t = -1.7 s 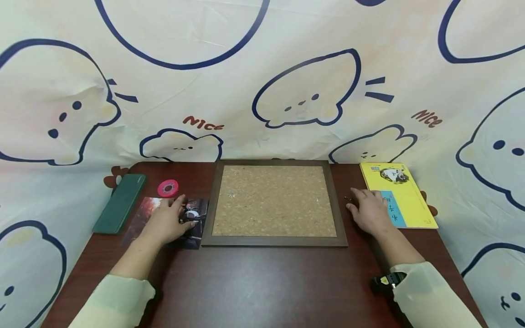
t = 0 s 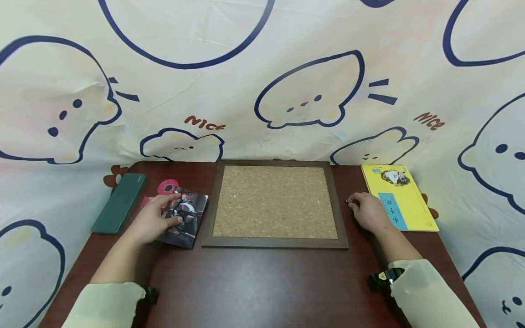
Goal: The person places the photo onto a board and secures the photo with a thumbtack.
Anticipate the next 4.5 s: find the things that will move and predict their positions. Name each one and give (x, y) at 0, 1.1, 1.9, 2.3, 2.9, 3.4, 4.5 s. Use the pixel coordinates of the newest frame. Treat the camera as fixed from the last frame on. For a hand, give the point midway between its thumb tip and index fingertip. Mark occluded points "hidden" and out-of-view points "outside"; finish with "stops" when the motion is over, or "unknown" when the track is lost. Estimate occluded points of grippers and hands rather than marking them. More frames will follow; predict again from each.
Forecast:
motorcycle photo: (185, 218) (207, 208) (228, 201) (233, 198) (238, 194) (242, 193) (246, 193)
small brass thumbtack: (349, 201) (338, 195) (324, 190) (313, 188) (296, 185) (284, 182) (270, 179)
left hand: (176, 206) (200, 197) (220, 191) (225, 190) (231, 186) (234, 184) (237, 187)
right hand: (344, 203) (335, 195) (319, 189) (309, 188) (291, 185) (279, 183) (265, 179)

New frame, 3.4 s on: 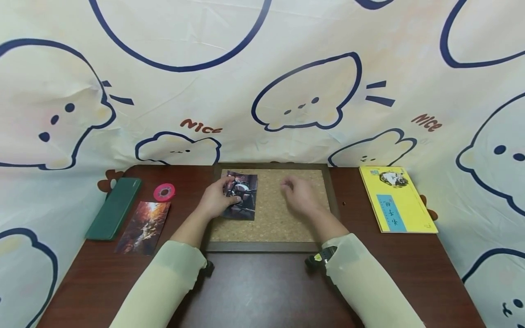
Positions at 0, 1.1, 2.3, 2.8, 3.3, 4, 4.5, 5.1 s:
small brass thumbtack: (282, 185) (268, 182) (251, 179) (249, 177) (246, 177) stops
right hand: (277, 186) (263, 182) (247, 180) (245, 178) (242, 177) stops

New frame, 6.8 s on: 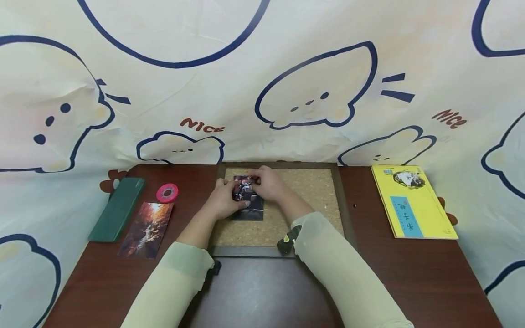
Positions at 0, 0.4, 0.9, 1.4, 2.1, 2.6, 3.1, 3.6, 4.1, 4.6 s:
left hand: (238, 191) (237, 193) (235, 192) (230, 194) (220, 200) (207, 205) (185, 209) (161, 211) (150, 217) (151, 221)
right hand: (244, 181) (249, 183) (259, 186) (276, 194) (303, 205) (320, 209) (337, 209) (348, 209) stops

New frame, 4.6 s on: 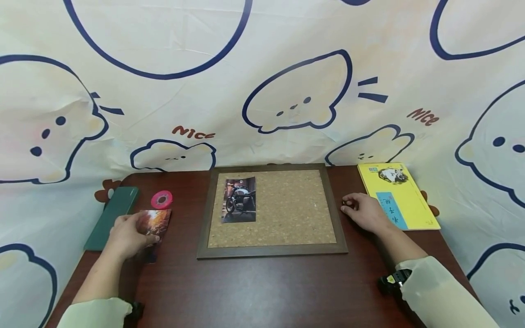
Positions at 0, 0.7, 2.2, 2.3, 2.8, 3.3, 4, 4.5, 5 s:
orange autumn scenery photo: (148, 233) (154, 235) (181, 216) (185, 214) (205, 210) (219, 206) (240, 205) (254, 202) (262, 200)
small brass thumbtack: (343, 203) (342, 205) (338, 203) (336, 203) (330, 200) (321, 197) (311, 192) (303, 188) (294, 186)
left hand: (146, 226) (148, 226) (167, 205) (170, 203) (192, 200) (208, 196) (228, 193) (242, 191) (251, 189)
right hand: (338, 204) (338, 205) (335, 204) (333, 204) (326, 201) (317, 198) (307, 192) (300, 189) (290, 186)

